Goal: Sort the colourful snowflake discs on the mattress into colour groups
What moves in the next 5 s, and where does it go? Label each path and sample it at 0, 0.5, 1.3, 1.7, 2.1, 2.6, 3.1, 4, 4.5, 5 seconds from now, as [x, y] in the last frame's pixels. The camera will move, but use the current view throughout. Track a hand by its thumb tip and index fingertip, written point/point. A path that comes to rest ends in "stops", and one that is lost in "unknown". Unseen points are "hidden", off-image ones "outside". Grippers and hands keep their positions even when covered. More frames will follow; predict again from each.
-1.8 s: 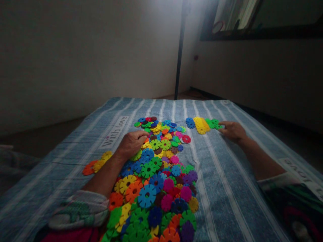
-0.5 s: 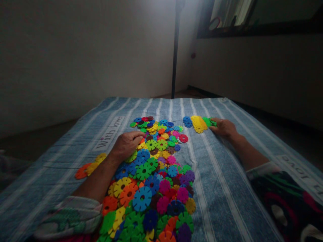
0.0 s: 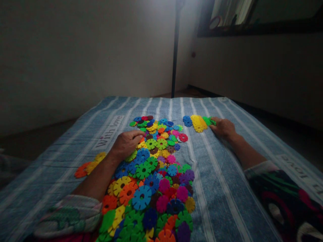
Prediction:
small green snowflake disc: [186, 168] [186, 168] hidden hidden [189, 165] [188, 164] [193, 135] [210, 123] [213, 122] [213, 122]
right hand: [210, 125]/[211, 120] [200, 133]/[200, 134] [188, 172]/[185, 172] [194, 182]/[187, 172] [190, 168]/[190, 166] [191, 169]/[188, 166] [195, 135]/[194, 138] [212, 123]/[208, 120] [221, 121]/[219, 118] [222, 122]/[220, 121]

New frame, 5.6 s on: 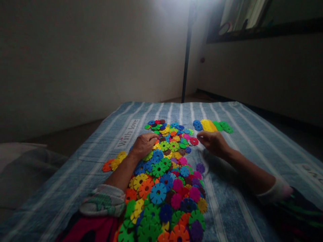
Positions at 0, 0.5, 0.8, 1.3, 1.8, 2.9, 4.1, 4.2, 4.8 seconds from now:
small green snowflake disc: [184, 141] [184, 141] [184, 141] [186, 142] [221, 125] [224, 125] hidden hidden hidden
small green snowflake disc: hidden hidden hidden hidden [183, 140] [189, 142] [222, 125] [222, 125] [218, 125]
right hand: [200, 138]/[197, 140] [191, 144]/[188, 142] [189, 144]/[187, 143] [189, 139]/[188, 141] [225, 126]/[223, 128] [190, 144]/[190, 143] [225, 127]/[223, 129] [224, 127]/[222, 130] [217, 126]/[215, 126]

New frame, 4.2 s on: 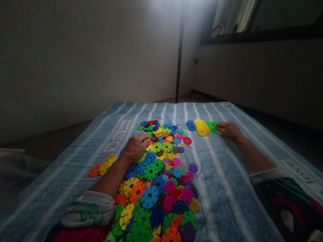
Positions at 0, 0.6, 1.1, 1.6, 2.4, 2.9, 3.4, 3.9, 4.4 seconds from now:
small green snowflake disc: hidden hidden [175, 148] [176, 148] [196, 128] [215, 125] stops
right hand: [217, 128]/[215, 130] [210, 126]/[208, 126] [176, 151]/[176, 149] [176, 153]/[177, 151] [197, 127]/[197, 129] [217, 128]/[215, 128] [216, 125]/[214, 125] [180, 145]/[180, 147] [169, 150]/[169, 148]

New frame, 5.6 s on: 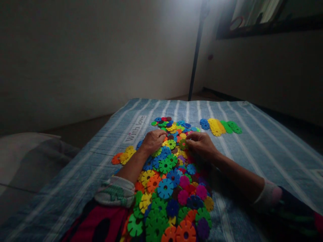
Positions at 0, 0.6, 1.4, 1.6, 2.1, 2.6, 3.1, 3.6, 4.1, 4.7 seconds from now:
large green snowflake discs: [168, 163] [168, 163] [171, 162] [170, 160] [213, 122] [237, 128] [233, 127] [233, 126] [236, 128] [236, 127]
right hand: [185, 141]/[186, 143] [171, 158]/[175, 154] [168, 165]/[170, 162] [169, 162]/[169, 161] [212, 125]/[211, 126] [242, 129]/[236, 126] [234, 130]/[236, 125] [235, 131]/[235, 127] [235, 127]/[239, 124] [199, 156]/[195, 154]

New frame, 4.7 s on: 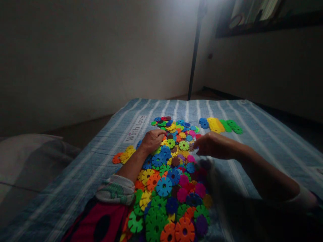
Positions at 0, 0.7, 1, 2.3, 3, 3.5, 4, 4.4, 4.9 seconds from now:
small green snowflake disc: [194, 165] [194, 163] hidden [240, 129] [238, 128] [237, 129] stops
right hand: [198, 155]/[194, 153] [200, 169]/[194, 168] [198, 171]/[197, 169] [244, 127]/[237, 127] [238, 133]/[236, 122] stops

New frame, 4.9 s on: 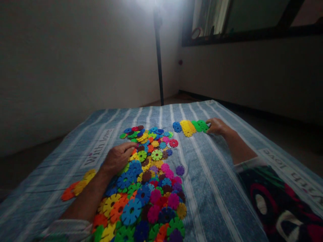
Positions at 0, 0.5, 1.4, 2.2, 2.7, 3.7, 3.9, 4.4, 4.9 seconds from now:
small green snowflake disc: hidden hidden hidden [152, 194] [165, 155] [200, 128] stops
right hand: [207, 132]/[205, 125] [208, 132]/[205, 124] [176, 155]/[170, 150] [163, 196]/[164, 198] [180, 148]/[181, 150] [204, 128]/[202, 130] [204, 128]/[201, 129] [206, 125]/[203, 125] [195, 126]/[194, 127]

